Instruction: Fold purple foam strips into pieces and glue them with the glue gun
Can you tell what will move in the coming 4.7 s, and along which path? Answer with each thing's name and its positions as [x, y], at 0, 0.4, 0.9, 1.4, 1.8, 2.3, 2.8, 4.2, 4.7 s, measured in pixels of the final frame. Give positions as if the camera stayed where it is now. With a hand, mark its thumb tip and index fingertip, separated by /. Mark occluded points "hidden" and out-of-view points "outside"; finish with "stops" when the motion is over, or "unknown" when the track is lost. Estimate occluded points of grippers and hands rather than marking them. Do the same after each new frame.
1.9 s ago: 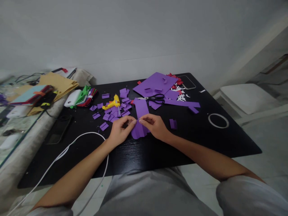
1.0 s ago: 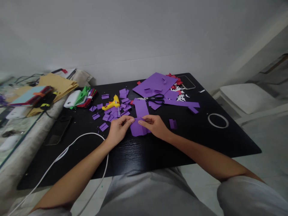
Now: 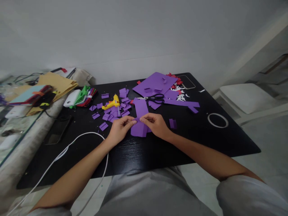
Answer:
purple foam piece with trimmed corners: [139, 127] [139, 128] [140, 129] [139, 127] [139, 128] [138, 128] [139, 125] [138, 121] [138, 121]
left hand: [136, 122]/[135, 121] [137, 122]/[137, 123] [138, 124]/[138, 126] [135, 121]/[134, 124] [137, 122]/[135, 123] [137, 122]/[135, 123] [139, 127]/[132, 128] [139, 125]/[135, 130] [139, 126]/[134, 130]
right hand: [139, 119]/[139, 121] [138, 121]/[138, 121] [139, 121]/[138, 122] [140, 119]/[140, 120] [139, 120]/[139, 122] [139, 122]/[140, 125] [141, 118]/[142, 122] [137, 128]/[141, 127] [138, 128]/[141, 126]

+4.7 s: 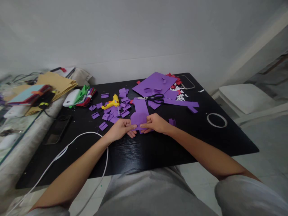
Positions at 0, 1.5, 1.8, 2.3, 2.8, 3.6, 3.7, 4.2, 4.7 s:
purple foam piece with trimmed corners: [139, 121] [142, 124] [140, 129] [139, 126] [140, 121] [137, 125] stops
left hand: [139, 126]/[134, 130] [141, 128]/[135, 131] [137, 121]/[135, 122] [135, 119]/[134, 121] [131, 117]/[129, 116] [127, 114]/[128, 115] [129, 115]/[128, 112] [135, 122]/[133, 117] [135, 122]/[131, 120]
right hand: [138, 127]/[141, 126] [142, 116]/[144, 120] [138, 122]/[143, 126] [138, 125]/[139, 122] [141, 120]/[144, 116] [139, 125]/[137, 121] [139, 125]/[137, 121] [140, 123]/[138, 117] [140, 121]/[139, 117]

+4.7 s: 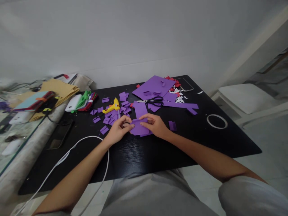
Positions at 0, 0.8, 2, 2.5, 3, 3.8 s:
purple foam piece with trimmed corners: [139, 127] [138, 128] [140, 126] [138, 120] [138, 117] [137, 117]
left hand: [135, 125]/[131, 123] [135, 124]/[134, 123] [135, 124]/[135, 126] [133, 122]/[134, 117] [135, 126]/[135, 120] [135, 122]/[130, 121]

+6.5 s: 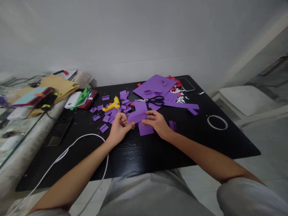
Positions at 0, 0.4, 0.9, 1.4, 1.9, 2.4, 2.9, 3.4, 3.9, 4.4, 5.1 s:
purple foam piece with trimmed corners: [137, 116] [136, 115] [140, 120] [140, 123] [140, 122] [141, 121] [141, 123] [141, 124] [141, 124] [141, 124] [138, 121]
left hand: [136, 122]/[126, 120] [134, 121]/[124, 118] [138, 126]/[135, 116] [136, 123]/[134, 119] [133, 121]/[133, 122] [135, 122]/[134, 121] [137, 123]/[136, 123] [136, 122]/[135, 124] [138, 124]/[136, 125] [137, 123]/[135, 124] [134, 120]/[132, 122]
right hand: [141, 121]/[146, 114] [144, 117]/[148, 112] [141, 122]/[142, 114] [142, 121]/[142, 120] [140, 122]/[140, 121] [140, 123]/[142, 115] [139, 122]/[141, 120] [139, 122]/[140, 121] [139, 123]/[140, 122] [140, 122]/[139, 121] [142, 119]/[144, 119]

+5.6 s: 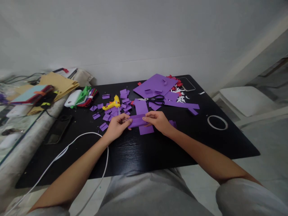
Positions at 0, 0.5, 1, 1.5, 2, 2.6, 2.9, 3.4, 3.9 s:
left hand: [135, 120]/[132, 121] [130, 118]/[130, 117] [134, 123]/[132, 118] [135, 122]/[132, 121] [135, 121]/[129, 120] [138, 123]/[131, 118] [136, 121]/[128, 117] [135, 121]/[127, 117] [138, 124]/[134, 112]
right hand: [141, 119]/[144, 119] [142, 117]/[142, 115] [140, 123]/[141, 116] [140, 122]/[140, 119] [141, 119]/[151, 114] [138, 124]/[144, 114] [140, 121]/[145, 113] stops

